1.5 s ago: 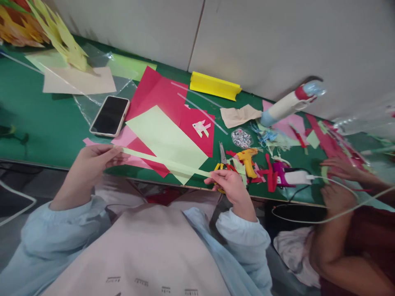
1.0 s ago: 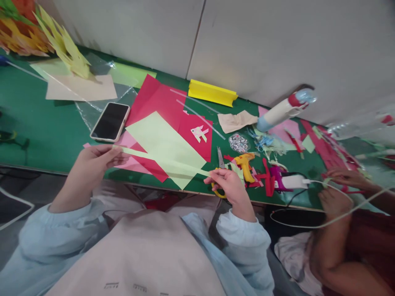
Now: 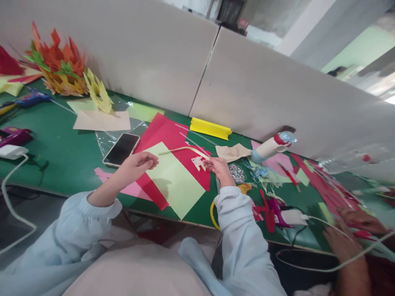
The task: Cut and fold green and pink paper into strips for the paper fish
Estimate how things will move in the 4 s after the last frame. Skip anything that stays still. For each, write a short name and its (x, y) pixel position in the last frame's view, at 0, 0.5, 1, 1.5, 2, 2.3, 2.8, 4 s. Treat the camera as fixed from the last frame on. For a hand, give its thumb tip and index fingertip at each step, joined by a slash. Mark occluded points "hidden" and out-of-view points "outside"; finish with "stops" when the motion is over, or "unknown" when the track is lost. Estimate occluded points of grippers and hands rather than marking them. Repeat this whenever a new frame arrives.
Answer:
narrow light green paper strip: (184, 148) (187, 141) (191, 142) stops
light green paper sheet: (172, 178) (172, 178) (172, 178) (172, 184) (168, 222) (171, 228) (168, 226) (166, 195)
left hand: (158, 162)/(157, 161) (160, 174)/(160, 175) (168, 204)/(176, 203) (177, 215)/(182, 211) (170, 237)/(175, 233) (134, 197)/(134, 192) (121, 194)/(121, 191) (122, 201)/(128, 201)
right hand: (207, 158)/(208, 159) (209, 150)/(209, 149) (207, 172)/(207, 173) (194, 218)/(191, 232) (199, 222)/(196, 222) (205, 230)/(202, 226) (205, 233)/(202, 227) (214, 217)/(201, 206)

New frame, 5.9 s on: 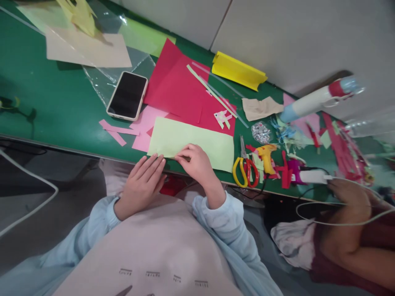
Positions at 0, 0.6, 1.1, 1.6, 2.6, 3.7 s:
light green paper sheet: (193, 143) (193, 142) (193, 143) (193, 142) (200, 133) (200, 134)
left hand: (162, 177)/(170, 160) (164, 174)/(168, 154) (162, 174)/(167, 154) (161, 174)/(169, 156) (156, 176)/(171, 164) (155, 163)/(173, 155)
right hand: (175, 156)/(174, 159) (172, 156)/(178, 159) (172, 155)/(177, 160) (173, 155)/(177, 160) (196, 133)/(197, 139) (188, 137)/(186, 141)

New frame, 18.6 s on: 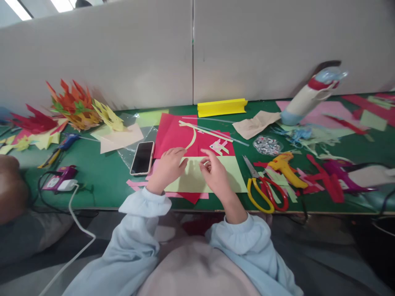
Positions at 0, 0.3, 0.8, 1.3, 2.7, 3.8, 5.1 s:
narrow light green paper strip: (194, 138) (188, 152) (205, 163) (193, 165) (194, 171) (191, 182) (184, 183)
left hand: (186, 159)/(189, 153) (190, 173)/(198, 173) (185, 164)/(188, 164) (166, 160)/(164, 164) (189, 172)/(193, 171) (186, 173)/(187, 179) (172, 176)/(173, 182)
right hand: (201, 164)/(198, 152) (197, 164)/(189, 159) (210, 164)/(206, 169) (215, 169)/(215, 173) (195, 177)/(194, 164) (196, 181)/(200, 185) (187, 185)/(189, 189)

